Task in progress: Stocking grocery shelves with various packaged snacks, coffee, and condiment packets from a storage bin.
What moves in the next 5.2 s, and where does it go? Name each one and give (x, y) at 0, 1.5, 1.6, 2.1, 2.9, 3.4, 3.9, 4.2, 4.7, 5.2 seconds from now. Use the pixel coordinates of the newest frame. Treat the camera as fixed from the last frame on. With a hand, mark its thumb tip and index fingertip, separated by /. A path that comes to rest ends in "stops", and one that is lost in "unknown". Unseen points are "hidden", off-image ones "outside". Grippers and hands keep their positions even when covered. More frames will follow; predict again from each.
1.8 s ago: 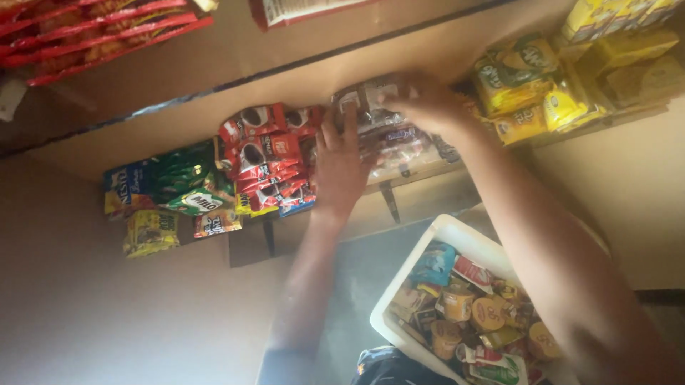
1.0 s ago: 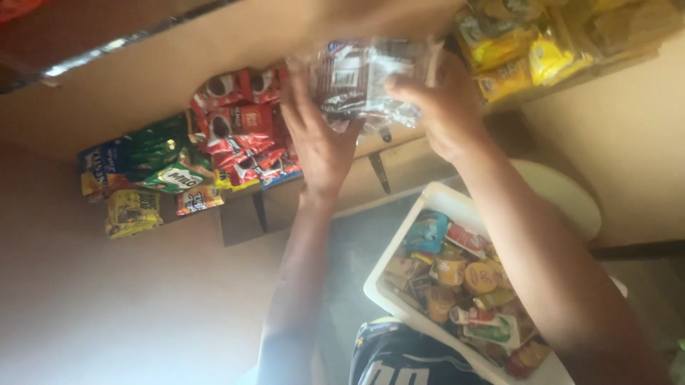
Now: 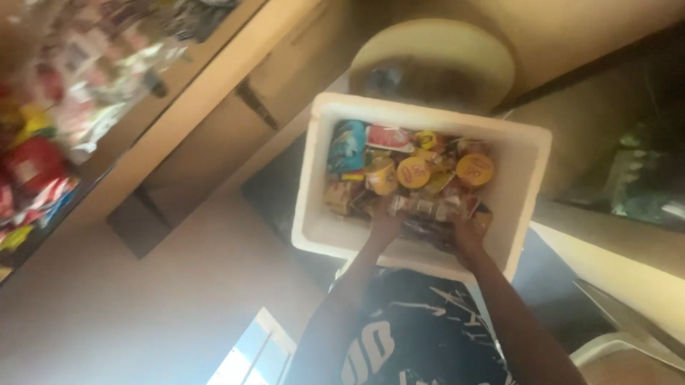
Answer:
clear bag of brown packets: (430, 214) hidden hidden hidden (394, 248) hidden hidden hidden hidden hidden
bundle of red coffee sachets: outside outside outside outside (345, 192) (416, 218) hidden hidden hidden hidden
left hand: (404, 208)/(391, 192) outside outside outside (332, 217)/(320, 189) (392, 225)/(389, 213) (334, 229)/(332, 212) (127, 286)/(112, 270) outside outside
right hand: (450, 210)/(447, 209) outside outside outside (384, 200)/(376, 190) (416, 244)/(421, 237) (379, 225)/(375, 216) (173, 282)/(173, 234) outside outside

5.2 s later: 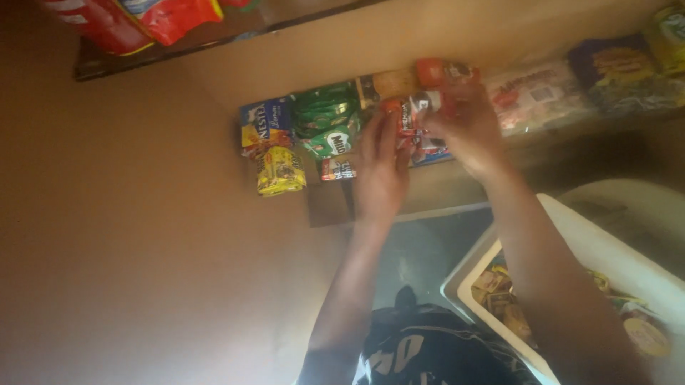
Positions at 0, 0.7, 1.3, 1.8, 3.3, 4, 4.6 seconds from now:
bundle of red coffee sachets: (413, 120) (566, 292) (528, 319) hidden hidden hidden hidden
bundle of red coffee sachets: (447, 73) (447, 73) (447, 73) (447, 73) (524, 113) (562, 324) (530, 311)
left hand: (407, 151)/(389, 113) (552, 296)/(560, 268) (497, 340)/(511, 337) (499, 279)/(494, 271) (489, 116)/(494, 92) (544, 311)/(543, 295) (492, 296)/(497, 283)
right hand: (426, 117)/(438, 93) (595, 293)/(587, 292) (543, 357)/(539, 348) (524, 296)/(515, 288) (524, 118)/(542, 96) (579, 344)/(592, 337) (547, 342)/(546, 333)

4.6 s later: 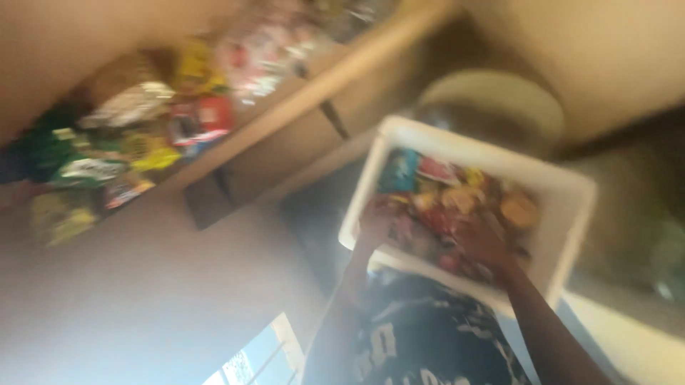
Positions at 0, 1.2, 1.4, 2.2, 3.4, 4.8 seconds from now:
bunch of red, blue and yellow sachets: (200, 122) (168, 142) (148, 150) (155, 162) (470, 213) hidden
left hand: (398, 225)/(396, 212) (156, 194)/(99, 180) (179, 184)/(133, 171) (182, 155)/(160, 150) (421, 225)/(420, 211) (135, 222)/(88, 203)
right hand: (458, 241)/(454, 233) (203, 140)/(219, 112) (206, 149)/(222, 119) (220, 161)/(217, 126) (466, 230)/(462, 222) (160, 204)/(113, 181)

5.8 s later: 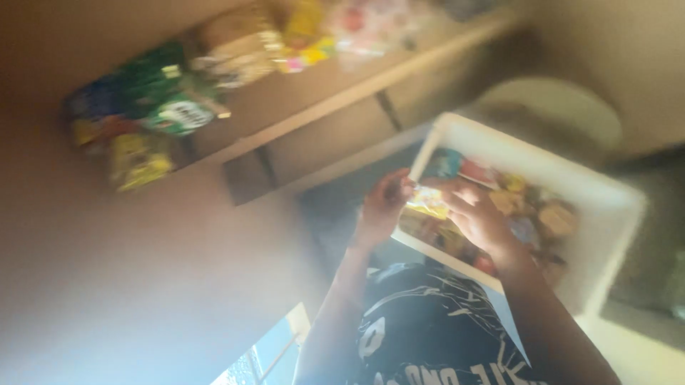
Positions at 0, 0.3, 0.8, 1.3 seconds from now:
orange and white sachets: (427, 201) (513, 220) (514, 211) (514, 211)
left hand: (408, 188)/(403, 171) (493, 213)/(492, 192) (466, 221)/(456, 203) (366, 192)/(363, 182)
right hand: (445, 197)/(429, 189) (529, 230)/(528, 215) (508, 228)/(508, 217) (433, 206)/(428, 195)

